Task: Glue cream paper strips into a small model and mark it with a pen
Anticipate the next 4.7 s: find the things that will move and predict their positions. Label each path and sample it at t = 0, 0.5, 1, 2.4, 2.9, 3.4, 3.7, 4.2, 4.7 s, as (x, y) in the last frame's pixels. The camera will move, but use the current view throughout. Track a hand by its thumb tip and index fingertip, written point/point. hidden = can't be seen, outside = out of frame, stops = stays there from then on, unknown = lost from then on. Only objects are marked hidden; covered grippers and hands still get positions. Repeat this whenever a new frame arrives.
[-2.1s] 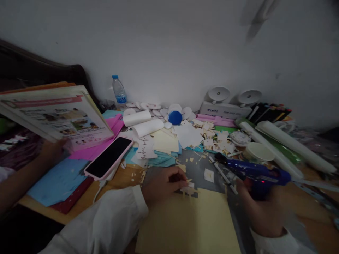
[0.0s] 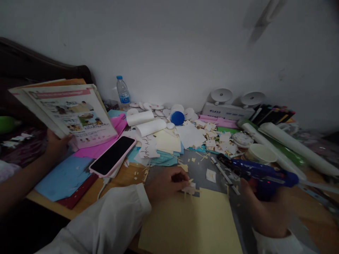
blue hot glue gun: hidden (264, 175) hidden hidden (272, 180) (262, 177) (248, 179) (229, 177) (227, 178)

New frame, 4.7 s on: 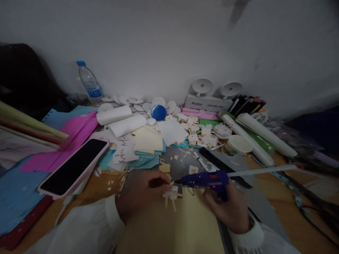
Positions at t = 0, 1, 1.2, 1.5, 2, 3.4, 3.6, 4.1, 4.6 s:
blue hot glue gun: (208, 179) (207, 180) (207, 179) (207, 180) (222, 168) (216, 175) stops
small white paper model with cream strip limbs: (172, 193) (172, 193) (172, 193) (172, 193) (172, 193) (177, 188) stops
right hand: (208, 186)/(209, 177) (208, 187)/(210, 179) (208, 187)/(210, 180) (209, 186)/(212, 181) (214, 173)/(226, 172) (177, 190)/(179, 192) (178, 191)/(179, 191) (177, 190)/(179, 190) (178, 190)/(178, 188)

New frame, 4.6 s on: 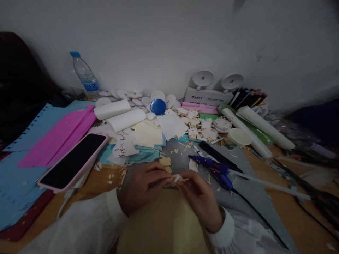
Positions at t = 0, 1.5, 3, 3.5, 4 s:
small white paper model with cream strip limbs: (177, 179) (174, 181) (171, 195) (173, 182) (174, 186)
right hand: (179, 182)/(178, 180) (176, 184)/(181, 185) (174, 189)/(177, 192) (177, 186)/(179, 184) (177, 188)/(176, 186)

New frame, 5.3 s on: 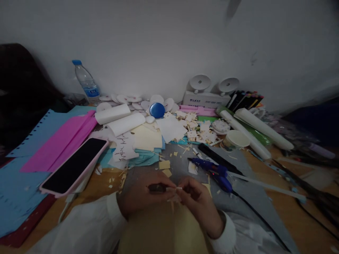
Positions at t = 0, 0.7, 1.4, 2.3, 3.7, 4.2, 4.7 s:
small white paper model with cream strip limbs: (175, 193) (175, 196) (174, 194) (173, 192) (170, 187) stops
left hand: (174, 193)/(175, 188) (174, 194)/(174, 191) (174, 190)/(173, 189) (174, 200)/(173, 188) (168, 185)/(169, 182) (171, 190)/(171, 181) (170, 190)/(165, 193)

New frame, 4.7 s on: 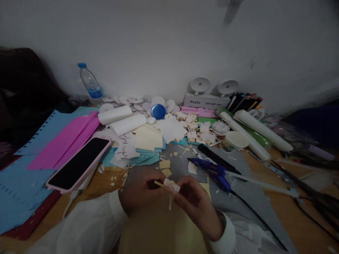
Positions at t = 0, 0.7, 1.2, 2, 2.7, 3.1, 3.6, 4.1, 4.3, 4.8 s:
blue hot glue gun: (213, 169) (213, 169) (223, 170) (226, 164) (258, 178) (272, 184) (277, 184) (284, 184) stops
small white paper model with cream strip limbs: (172, 186) (165, 174) (165, 176) (167, 174) (176, 189) (173, 196) stops
thin cream paper strip: (159, 183) (153, 171) (153, 173) (158, 167) (165, 189) hidden hidden hidden hidden (162, 189)
left hand: (169, 188)/(164, 191) (168, 173)/(163, 172) (170, 178)/(165, 180) (170, 176)/(167, 178) (174, 198)/(177, 187) (181, 226)/(182, 202) unknown
right hand: (173, 191)/(177, 189) (236, 193)/(241, 184) (222, 181)/(222, 176) (212, 168)/(218, 174) unknown

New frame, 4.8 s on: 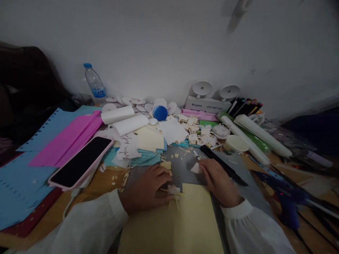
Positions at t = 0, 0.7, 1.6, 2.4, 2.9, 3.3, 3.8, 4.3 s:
blue hot glue gun: (282, 188) (282, 188) (282, 188) (245, 184) (222, 182) (216, 182) (212, 183) (212, 187)
small white paper square: (195, 168) (177, 186) (171, 183) (170, 180) (170, 175) (173, 180) stops
left hand: (173, 197)/(174, 186) (175, 190)/(170, 184) (167, 179)/(170, 178) (168, 187)/(171, 171) (170, 187)/(170, 166) (171, 192)/(172, 170) stops
right hand: (201, 169)/(195, 168) (185, 192)/(184, 193) unknown

